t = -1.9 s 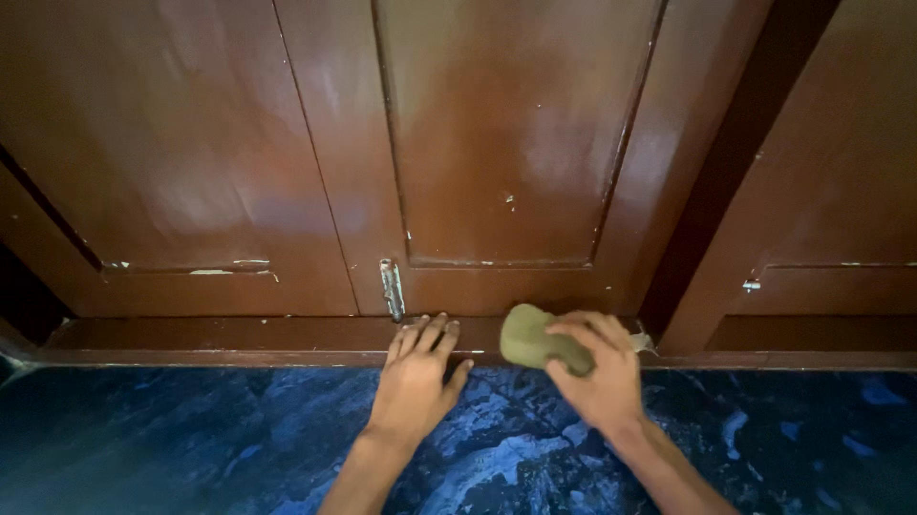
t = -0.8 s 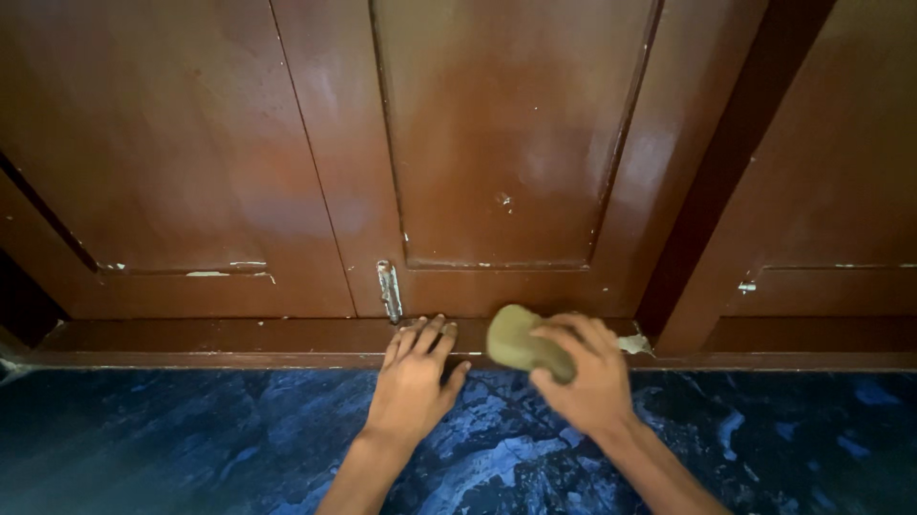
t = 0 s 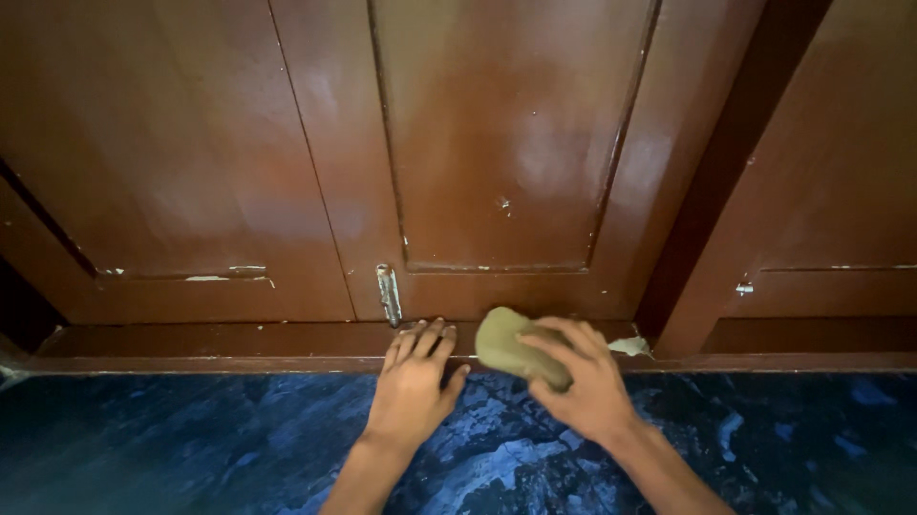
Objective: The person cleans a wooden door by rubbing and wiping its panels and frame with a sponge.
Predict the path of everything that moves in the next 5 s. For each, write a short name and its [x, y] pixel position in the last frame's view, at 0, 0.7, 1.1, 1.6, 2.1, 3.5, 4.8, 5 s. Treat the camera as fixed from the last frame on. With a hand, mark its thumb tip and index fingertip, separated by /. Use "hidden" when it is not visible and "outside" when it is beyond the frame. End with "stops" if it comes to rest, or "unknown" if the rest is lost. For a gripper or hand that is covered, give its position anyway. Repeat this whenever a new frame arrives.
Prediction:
olive-yellow sponge: [519, 348] [516, 347] [527, 345] [540, 341] [554, 340] [511, 353] [515, 359] [539, 271]
left hand: [463, 367]/[448, 327] [461, 368]/[447, 327] [460, 368]/[446, 327] [459, 368]/[446, 327] [459, 368]/[445, 329] [468, 379]/[451, 340] [474, 390]/[465, 369] [482, 301]/[466, 303]
right hand: [537, 381]/[525, 343] [531, 378]/[519, 341] [544, 375]/[535, 339] [554, 361]/[549, 333] [573, 349]/[568, 332] [532, 385]/[509, 342] [543, 400]/[515, 340] [550, 317]/[555, 244]

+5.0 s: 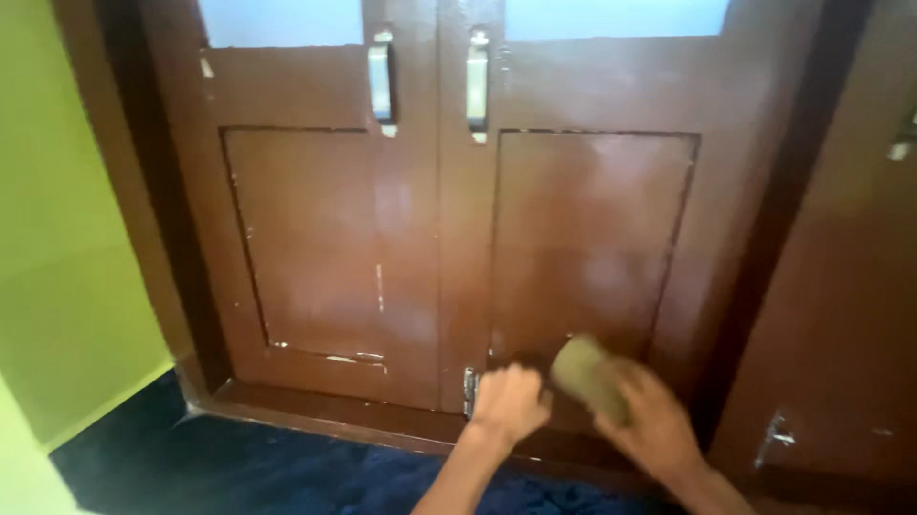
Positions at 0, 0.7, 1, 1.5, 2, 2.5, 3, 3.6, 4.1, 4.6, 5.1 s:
olive-yellow sponge: [590, 378] [619, 243] [619, 242] [625, 240] [619, 244] [604, 250] [611, 245] [605, 258] [609, 255] [590, 271] [627, 243]
left hand: [545, 396]/[532, 397] [523, 258]/[511, 217] [505, 264]/[482, 228] [502, 277]/[493, 241] [504, 279]/[493, 243] [510, 280]/[497, 245] [516, 289]/[520, 249] stops
right hand: [598, 416]/[604, 358] [608, 277]/[632, 238] [610, 273]/[636, 244] [608, 277]/[635, 239] [617, 283]/[652, 238] [616, 289]/[626, 252] [610, 287]/[630, 251] [630, 306]/[621, 264] [625, 305]/[630, 262] [612, 312]/[608, 275] [628, 294]/[648, 255]

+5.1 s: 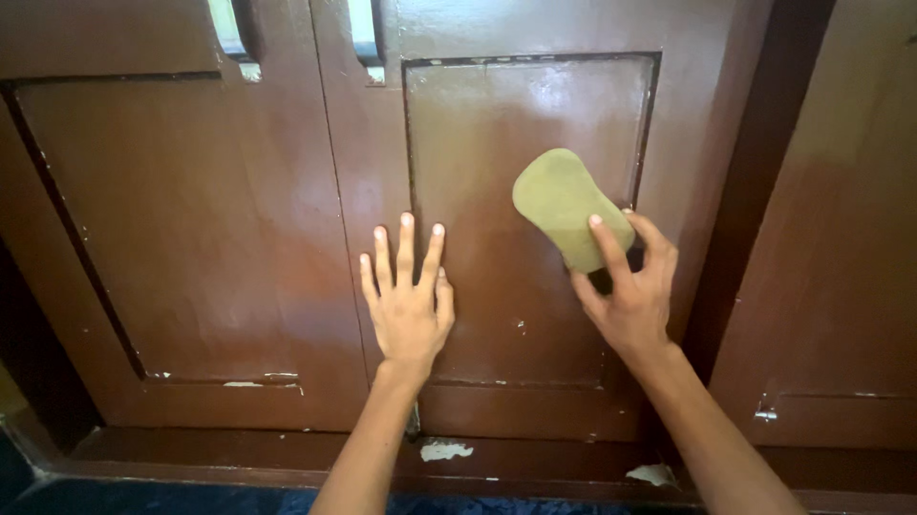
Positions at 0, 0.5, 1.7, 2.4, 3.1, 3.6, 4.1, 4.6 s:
olive-yellow sponge: [570, 210] [520, 261] [531, 241] [528, 250] [518, 230] [488, 199] [450, 272] [460, 336]
left hand: [438, 274]/[440, 228] [440, 276]/[440, 229] [439, 274]/[439, 228] [440, 274]/[440, 230] [432, 274]/[396, 229] [422, 285]/[395, 227] [425, 282]/[401, 231] [438, 289]/[401, 232]
right hand: [575, 270]/[595, 223] [553, 304]/[540, 265] [556, 295]/[552, 252] [551, 302]/[549, 254] [533, 288]/[540, 243] [483, 261]/[477, 187] [448, 325]/[443, 268] [459, 392]/[452, 336]

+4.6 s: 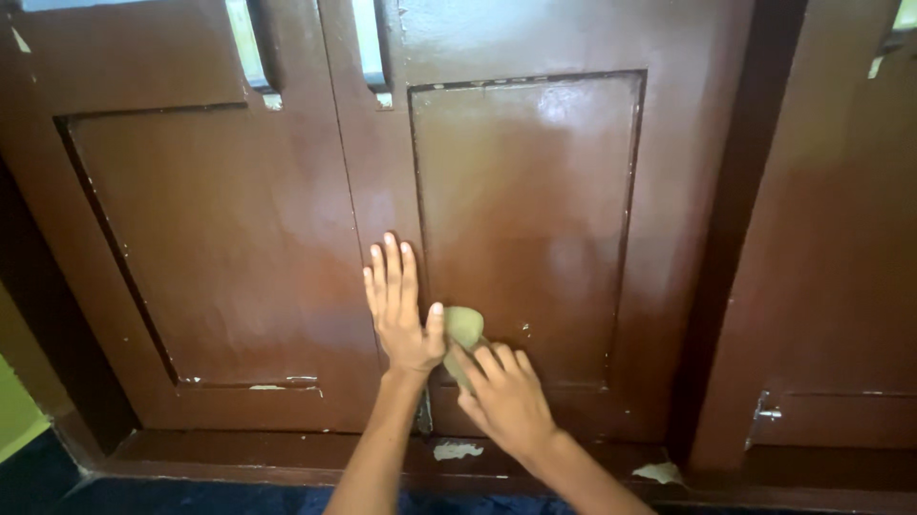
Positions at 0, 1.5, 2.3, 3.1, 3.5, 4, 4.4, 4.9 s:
olive-yellow sponge: [463, 342] [477, 227] [487, 265] [505, 362] [475, 453] [365, 464] [188, 461] [153, 456]
left hand: [439, 298]/[403, 245] [427, 295]/[403, 247] [418, 293]/[395, 246] [426, 418]/[407, 367] [307, 486]/[312, 435] [218, 460]/[222, 442] [134, 448]/[158, 440] [103, 468]/[83, 483]
right hand: [464, 396]/[455, 342] [468, 278]/[465, 222] [505, 315]/[479, 264] [502, 414]/[504, 363] [496, 477]/[471, 446] [383, 497]/[351, 466] [192, 483]/[193, 465] [166, 472]/[161, 458]

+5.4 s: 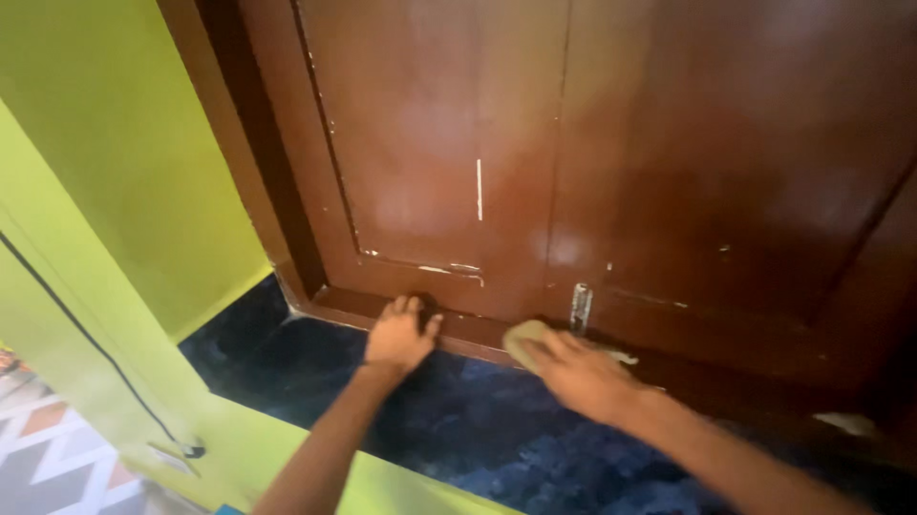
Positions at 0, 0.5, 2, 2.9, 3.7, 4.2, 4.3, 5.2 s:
olive-yellow sponge: [532, 345] [552, 350] [610, 370] [337, 304] [416, 327] [311, 298] [307, 295] [377, 317]
left hand: [436, 317]/[414, 306] [416, 327]/[421, 303] [396, 336]/[415, 309] [334, 317]/[303, 289] [291, 300]/[296, 296] [289, 301]/[310, 302] [288, 300]/[295, 294] [289, 295]/[287, 288]
right hand: [562, 381]/[523, 342] [574, 383]/[547, 351] [634, 406]/[604, 364] [365, 315]/[344, 296] [429, 344]/[414, 326] [314, 298]/[317, 291] [308, 297]/[315, 289] [387, 327]/[382, 312]

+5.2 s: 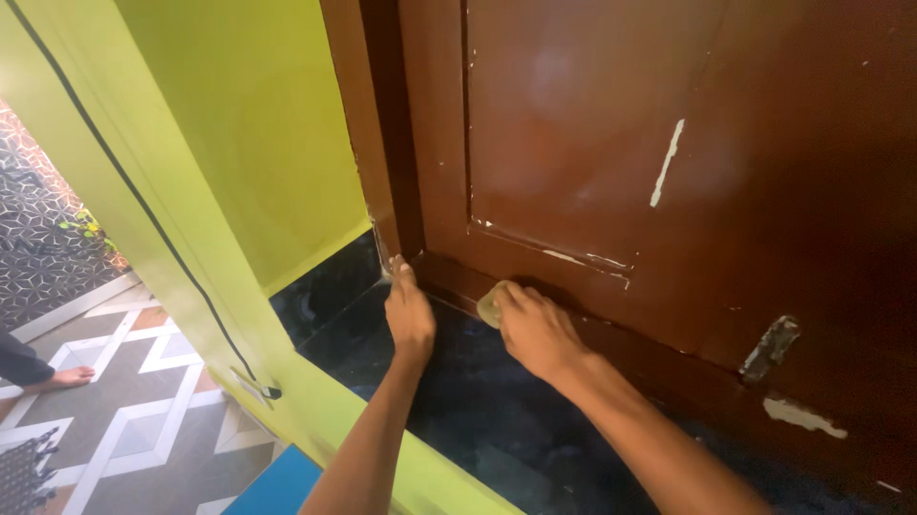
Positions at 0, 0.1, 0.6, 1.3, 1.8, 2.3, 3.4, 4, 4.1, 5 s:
olive-yellow sponge: [494, 305] [481, 300] [434, 265] [497, 304] [474, 282] [430, 264] outside outside outside outside
left hand: [400, 261]/[396, 251] [403, 269]/[396, 256] [406, 268]/[398, 256] [408, 261]/[402, 253] [408, 268]/[399, 257] [402, 264]/[397, 254] [659, 393]/[676, 368] outside outside outside
right hand: [504, 319]/[501, 300] [491, 307]/[488, 293] [433, 263]/[445, 260] [513, 328]/[496, 308] [482, 287]/[471, 284] [443, 268]/[438, 267] outside outside outside outside

